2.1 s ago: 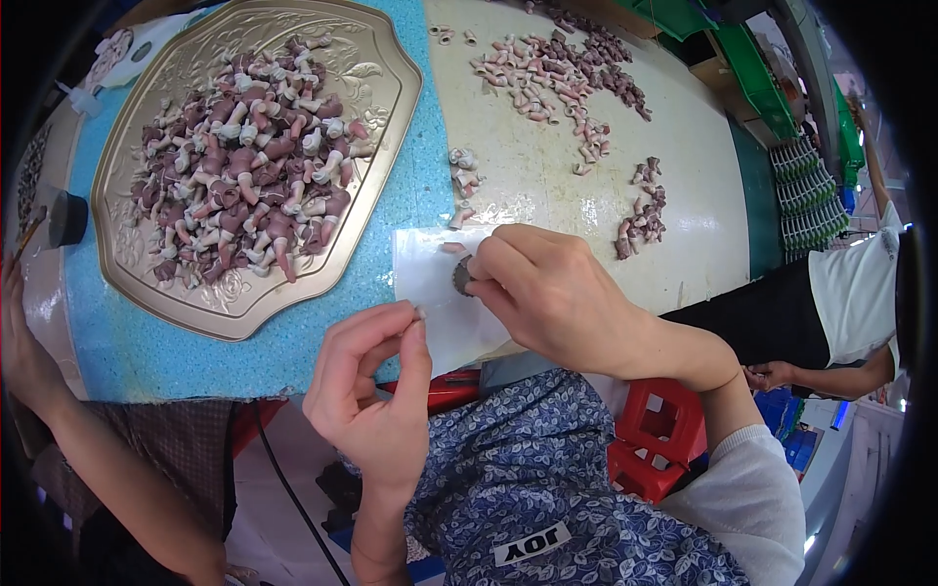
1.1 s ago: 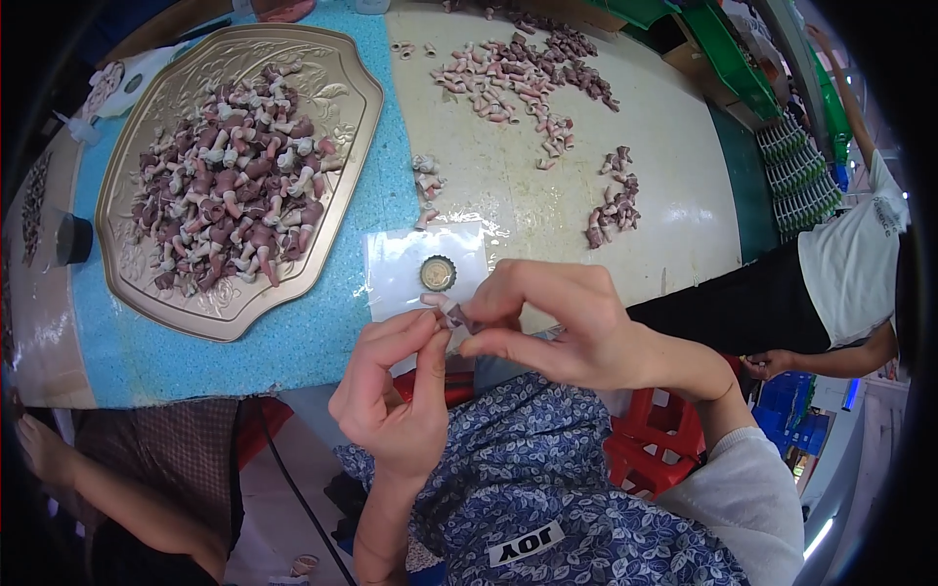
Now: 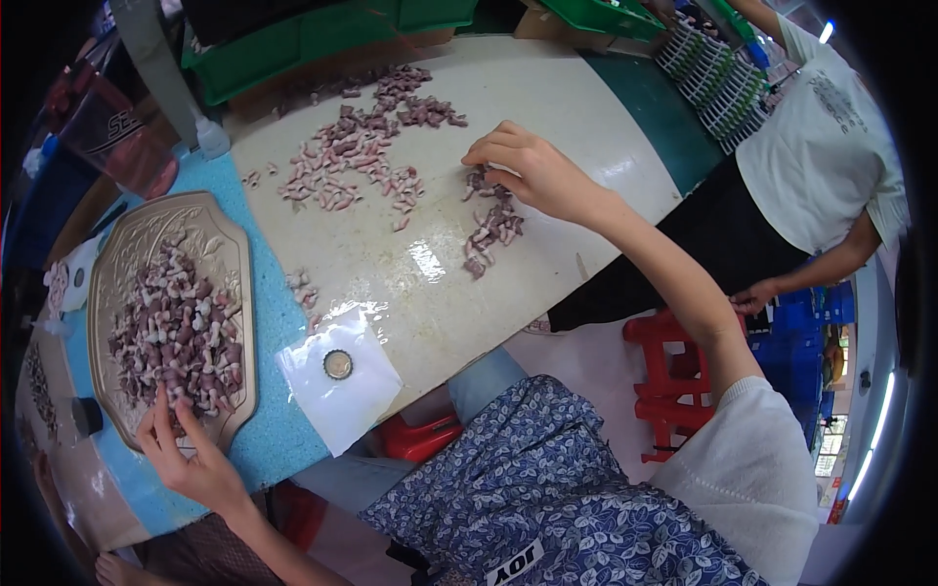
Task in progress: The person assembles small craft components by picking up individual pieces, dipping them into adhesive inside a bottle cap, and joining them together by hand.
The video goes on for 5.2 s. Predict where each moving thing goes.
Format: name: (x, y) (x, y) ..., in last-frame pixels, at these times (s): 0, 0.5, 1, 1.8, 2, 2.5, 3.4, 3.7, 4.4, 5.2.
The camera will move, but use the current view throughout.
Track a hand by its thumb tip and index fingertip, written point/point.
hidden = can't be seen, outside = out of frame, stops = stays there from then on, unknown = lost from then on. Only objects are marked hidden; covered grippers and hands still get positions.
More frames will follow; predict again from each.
mauve doll torso with pink limb: hidden (390, 284) (339, 342) (333, 349) (346, 359) (350, 394) (361, 421) hidden hidden hidden
small white and pink doll limb: hidden hidden hidden (319, 400) (339, 382) (355, 400) (351, 422) hidden hidden hidden
mauve doll torso with pink limb: hidden hidden hidden hidden hidden hidden hidden hidden (349, 341) (358, 293)
left hand: (174, 410)/(163, 394) (310, 331)/(294, 320) (302, 353)/(291, 333) (324, 412)/(303, 401) (339, 397)/(321, 384) (358, 408)/(336, 399) (353, 435)/(377, 420) (173, 410)/(169, 396) (197, 407)/(178, 393) (309, 306)/(307, 299)
right hand: (488, 177)/(474, 162) (400, 293)/(396, 273) (358, 358)/(353, 339) (362, 365)/(357, 354) (368, 375)/(370, 360) (373, 415)/(373, 393) (373, 453)/(383, 423) (496, 217)/(488, 202) (370, 358)/(371, 337) (367, 307)/(384, 292)

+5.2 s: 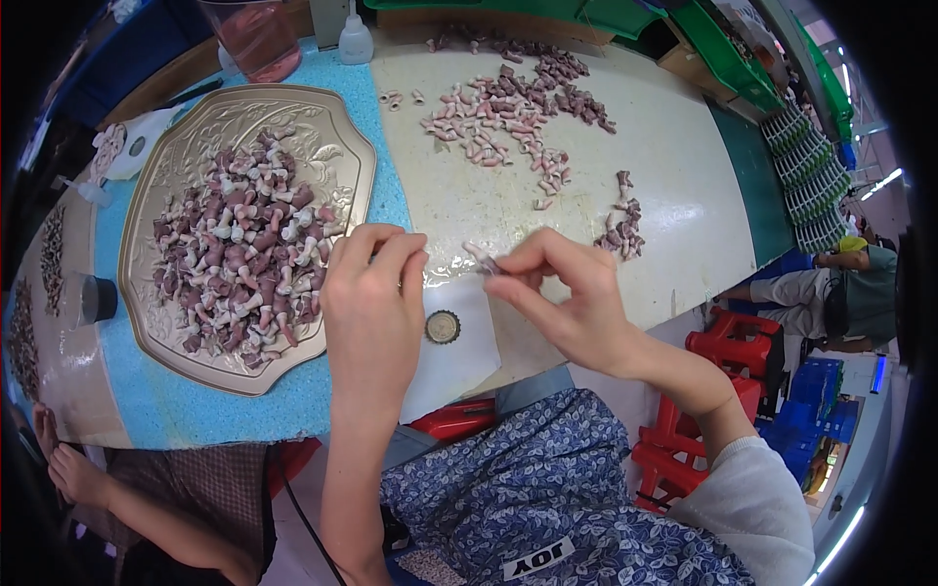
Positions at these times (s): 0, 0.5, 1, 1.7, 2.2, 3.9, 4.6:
mauve doll torso with pink limb: (487, 264) (452, 312) (440, 311) (457, 373) (473, 368) hidden hidden
small white and pink doll limb: hidden hidden (395, 377) (447, 381) (457, 388) hidden hidden
mauve doll torso with pink limb: hidden hidden hidden hidden hidden (487, 287) (440, 307)
small white and pink doll limb: hidden hidden hidden hidden hidden (390, 258) (394, 385)
left hand: (420, 260)/(420, 251) (364, 298)/(350, 278) (391, 389)/(381, 370) (438, 387)/(424, 374) (455, 395)/(447, 388) (379, 270)/(376, 252) (389, 389)/(381, 367)
right hand: (493, 281)/(514, 271) (464, 328)/(477, 315) (460, 330)/(467, 322) (473, 400)/(486, 374) (474, 384)/(506, 374) (509, 303)/(506, 274) (459, 332)/(468, 320)

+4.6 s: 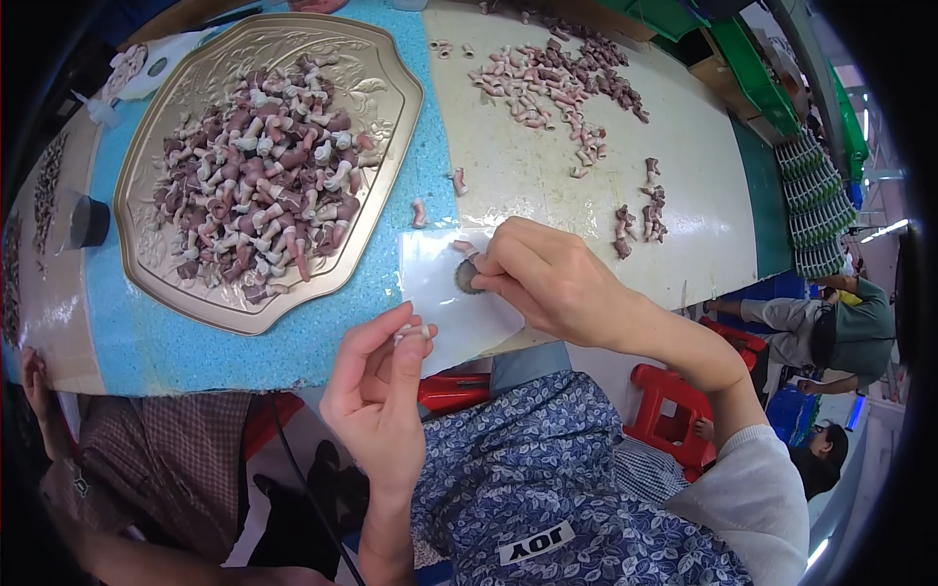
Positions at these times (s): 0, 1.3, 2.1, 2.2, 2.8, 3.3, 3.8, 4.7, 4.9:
mauve doll torso with pink limb: (473, 255) (505, 315) (476, 350) (470, 348) hidden hidden hidden hidden hidden
small white and pink doll limb: (415, 333) (483, 323) (454, 351) (447, 345) hidden hidden hidden hidden hidden
left hand: (409, 337)/(403, 311) (470, 335)/(462, 310) (474, 368)/(478, 361) (460, 364)/(466, 357) (212, 210)/(201, 169) (434, 227)/(427, 201) (420, 281)/(409, 244) (362, 275)/(357, 251) (350, 293)/(348, 267)
right hand: (489, 284)/(502, 272) (521, 345)/(547, 314) (470, 375)/(484, 355) (464, 375)/(483, 353) (647, 217)/(651, 206) unknown

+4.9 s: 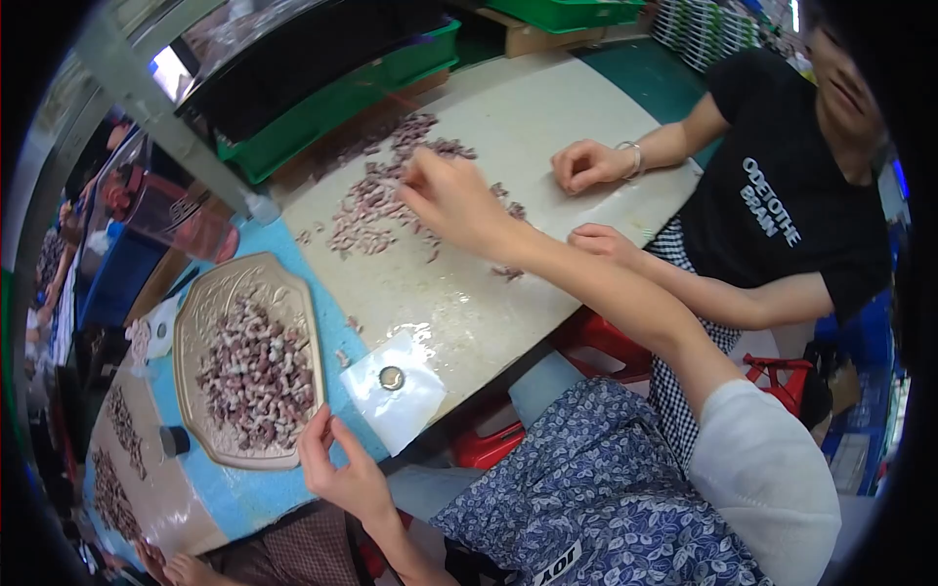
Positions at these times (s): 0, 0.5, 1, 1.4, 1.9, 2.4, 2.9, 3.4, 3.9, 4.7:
mauve doll torso with pink limb: (477, 224) (407, 240) (289, 360) (387, 362) (392, 366) (388, 369) (390, 385) (391, 412) (407, 410) (428, 457)
small white and pink doll limb: (342, 359) (342, 359) (363, 394) (381, 422) (387, 410) (385, 412) (379, 402) (386, 423) (391, 430) (401, 468)
left hand: (332, 425)/(324, 411) (335, 395)/(324, 383) (333, 404)/(318, 390) (393, 425)/(378, 413) (398, 420)/(384, 413) (400, 416)/(382, 413) (389, 409)/(376, 399) (399, 423)/(382, 419) (398, 432)/(392, 425) (408, 460)/(410, 453)
right hand: (402, 192)/(412, 184) (406, 250)/(420, 249) (313, 382)/(319, 361) (398, 369)/(405, 358) (410, 376)/(410, 364) (408, 377)/(401, 367) (405, 396)/(406, 381) (409, 426)/(409, 412) (409, 423)/(427, 404) (432, 468)/(415, 441)

